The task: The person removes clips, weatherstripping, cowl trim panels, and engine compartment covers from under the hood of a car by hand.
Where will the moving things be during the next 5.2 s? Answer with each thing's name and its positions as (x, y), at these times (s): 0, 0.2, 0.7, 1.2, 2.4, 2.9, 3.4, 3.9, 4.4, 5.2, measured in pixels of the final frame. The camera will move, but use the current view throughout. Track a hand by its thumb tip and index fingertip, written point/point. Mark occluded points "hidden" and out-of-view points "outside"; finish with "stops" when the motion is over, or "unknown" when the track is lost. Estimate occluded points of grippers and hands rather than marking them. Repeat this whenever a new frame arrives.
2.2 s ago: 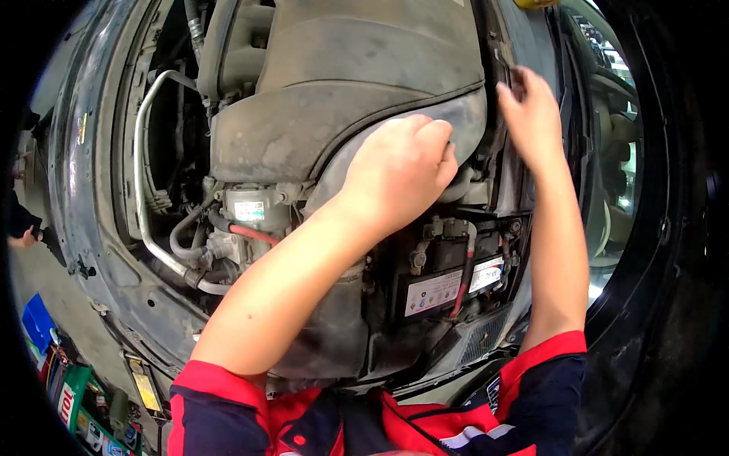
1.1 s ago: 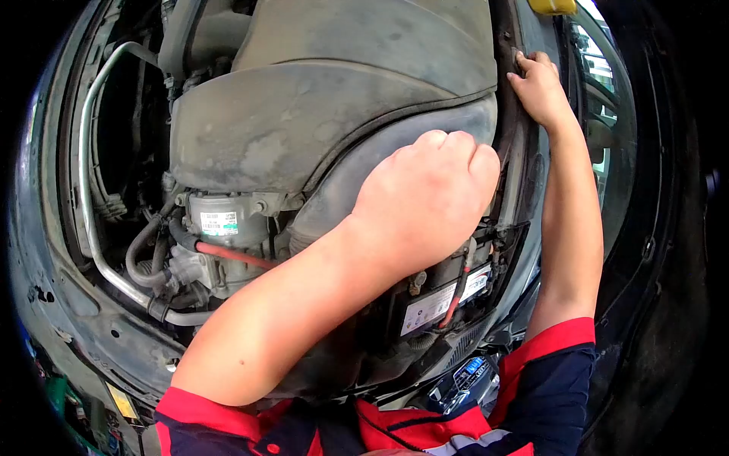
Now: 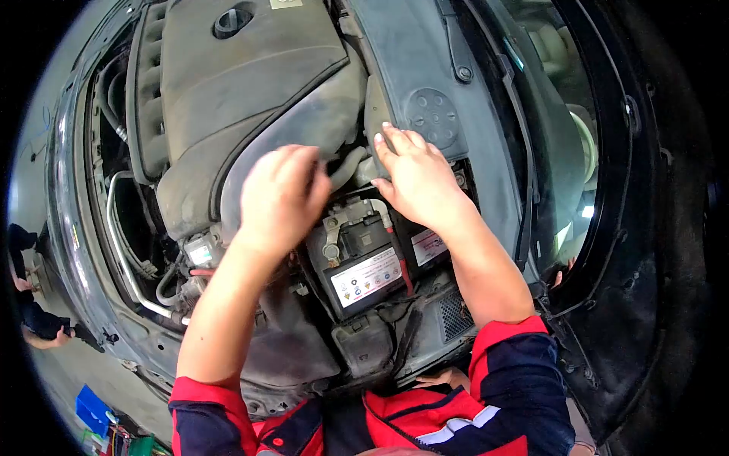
left hand: (317, 167)/(313, 151) (384, 137)/(379, 123) (377, 147)/(374, 132) (377, 142)/(371, 128) (384, 382)/(380, 374) (374, 417)/(370, 415) (378, 454)/(363, 454) (387, 434)/(371, 431) (385, 424)/(373, 418) (378, 422)/(367, 415)
right hand: (383, 179)/(382, 136) (387, 180)/(388, 151) (403, 106)/(387, 91) (389, 105)/(375, 95) (395, 386)/(391, 375) (381, 425)/(388, 419) outside/(381, 454) (400, 438)/(398, 429) (464, 345)/(467, 343) (463, 346)/(466, 343)

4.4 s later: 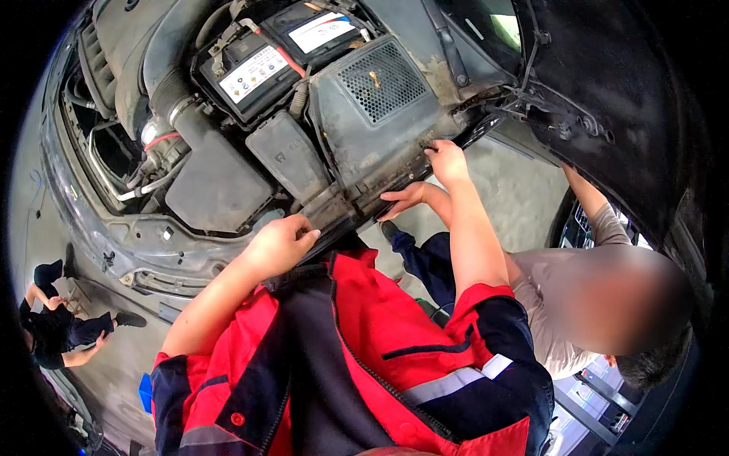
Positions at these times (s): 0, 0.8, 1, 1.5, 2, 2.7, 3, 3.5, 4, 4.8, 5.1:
left hand: (314, 235)/(305, 233) (305, 232)/(296, 229) (305, 232)/(295, 230) (301, 233)/(292, 232) (317, 230)/(307, 226) (375, 176)/(374, 161) (376, 179)/(375, 162) (375, 176)/(378, 159) (377, 184)/(378, 167) (381, 175)/(385, 160) (343, 176)/(361, 161)
right hand: (426, 150)/(432, 149) (426, 151)/(428, 147) (427, 151)/(427, 147) (426, 150)/(429, 146) (426, 151)/(428, 149) (425, 151)/(427, 148) (427, 152)/(425, 148) (419, 147)/(428, 142) (422, 150)/(438, 139) (411, 165)/(419, 158) (410, 162)/(415, 159)

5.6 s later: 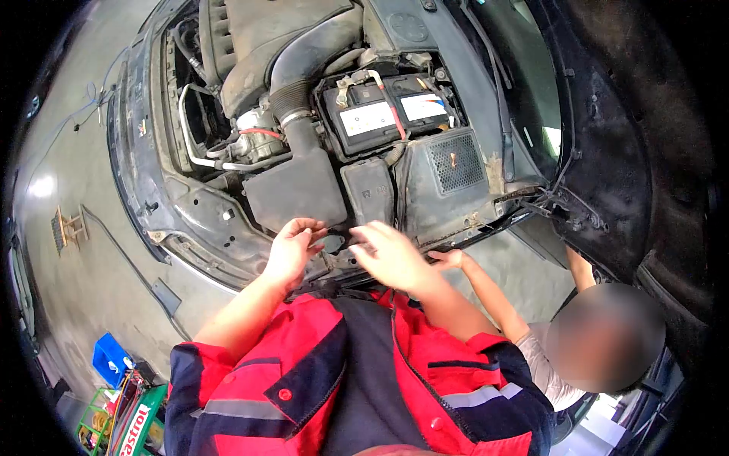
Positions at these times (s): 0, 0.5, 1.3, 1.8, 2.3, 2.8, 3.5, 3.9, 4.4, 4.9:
small black plastic clip: hidden (317, 242) (325, 296) (319, 279) (333, 168) (390, 41) (377, 14) (372, 12) (390, 16) (385, 16)
left hand: (309, 229)/(316, 224) (311, 236)/(323, 229) (319, 293)/(327, 314) (314, 268)/(320, 286) (325, 158)/(327, 186) (368, 32)/(360, 45) (373, 33)/(363, 43) (376, 41)/(362, 44) (385, 52)/(355, 40) (388, 53)/(359, 42)
right hand: (355, 250)/(358, 235) (322, 256)/(322, 243) (328, 301)/(334, 296) (317, 294)/(321, 277) (333, 175)/(335, 163) (391, 44)/(393, 40) (381, 17)/(381, 14) (375, 14)/(377, 11) (388, 18)/(392, 15) (384, 18)/(387, 16)

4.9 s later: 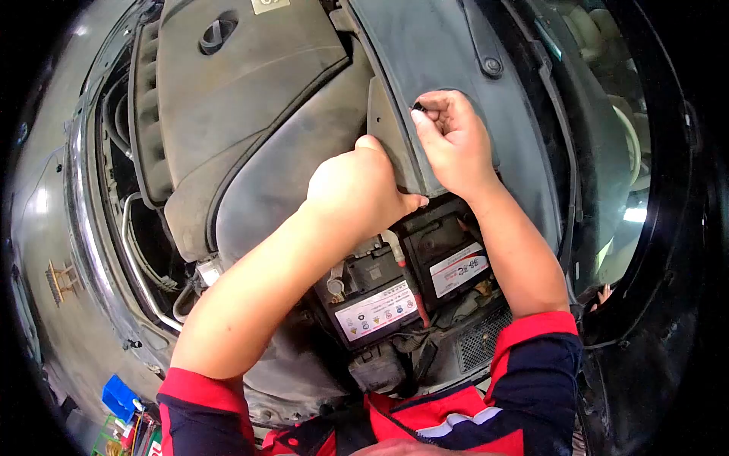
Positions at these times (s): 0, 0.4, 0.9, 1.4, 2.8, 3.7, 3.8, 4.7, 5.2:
small black plastic clip: (418, 107) (411, 111) (383, 120) (412, 98) outside outside outside hidden hidden
left hand: (419, 206)/(363, 169) (418, 202)/(361, 152) (419, 207)/(365, 144) (425, 216)/(384, 177) outside outside outside outside outside
right hand: (415, 113)/(420, 105) (411, 118)/(419, 104) (388, 124)/(394, 111) (410, 103)/(417, 96) outside outside outside outside outside

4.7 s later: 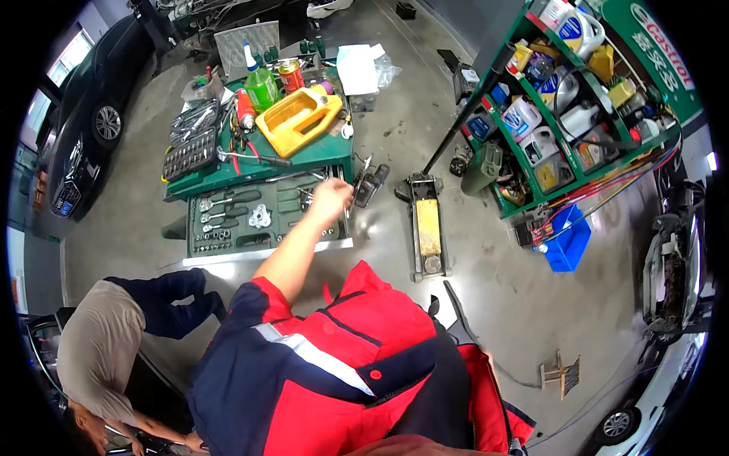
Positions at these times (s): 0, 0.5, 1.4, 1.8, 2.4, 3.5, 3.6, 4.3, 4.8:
long black rubber weatherstrip with gray panel: (462, 331) (462, 331) (462, 331) (462, 331) (462, 331) (491, 378) (498, 395) (465, 425) (427, 453)
left hand: (352, 188)/(350, 188) (340, 103)/(338, 101) (433, 282)/(439, 276) (394, 257)/(392, 247) (460, 327)/(458, 318) (444, 320)/(441, 311) (458, 329)/(454, 321) (501, 387)/(499, 388) outside/(494, 454)
right hand: (468, 344)/(475, 345) (459, 320)/(463, 323) (454, 341)/(454, 346) (438, 403)/(435, 408) (478, 367)/(473, 370) (490, 377)/(486, 377) (496, 396)/(493, 398) (464, 447)/(461, 452) (399, 444)/(393, 446)

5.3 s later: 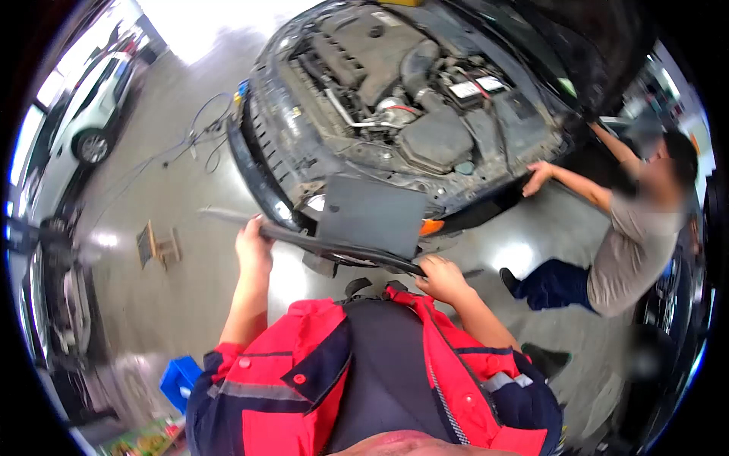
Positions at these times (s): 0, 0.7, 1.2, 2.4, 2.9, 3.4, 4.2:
long black rubber weatherstrip with gray panel: (362, 234) (322, 232) (278, 310) (280, 324) (249, 290) (241, 227) (314, 189)
small dusty plastic cover: (320, 263) (320, 263) (320, 263) hidden (323, 252) (435, 204) (486, 65)
left hand: (257, 216)/(261, 216) (235, 245)/(240, 249) (233, 335)/(236, 342) (268, 358)/(271, 361) (207, 317)/(211, 320) (166, 255)/(170, 260) (191, 148)/(193, 153)
right hand: (420, 278)/(425, 270) (381, 259)/(382, 247) (315, 297)/(321, 296) (292, 286)/(297, 283) (329, 271)/(345, 267) (453, 173)/(448, 176) (480, 121)/(464, 128)

